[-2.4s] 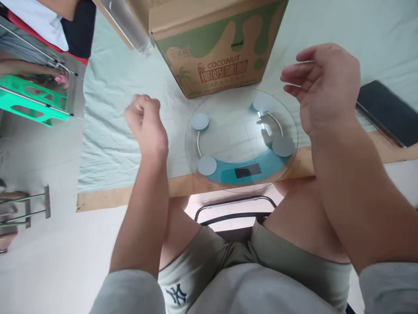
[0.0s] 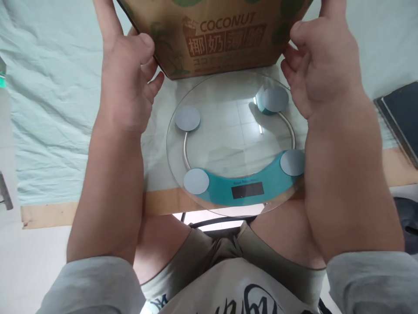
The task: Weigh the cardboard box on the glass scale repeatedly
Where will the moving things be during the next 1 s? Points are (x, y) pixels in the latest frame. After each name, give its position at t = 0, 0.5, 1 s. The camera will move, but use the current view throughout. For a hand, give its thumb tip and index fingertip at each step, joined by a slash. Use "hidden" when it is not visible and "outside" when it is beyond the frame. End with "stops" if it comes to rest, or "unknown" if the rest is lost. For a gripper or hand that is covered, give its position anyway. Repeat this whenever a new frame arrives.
green and brown cardboard box: (221, 26) (221, 15) (236, 116)
right hand: (288, 45)/outside (301, 66)/outside unknown

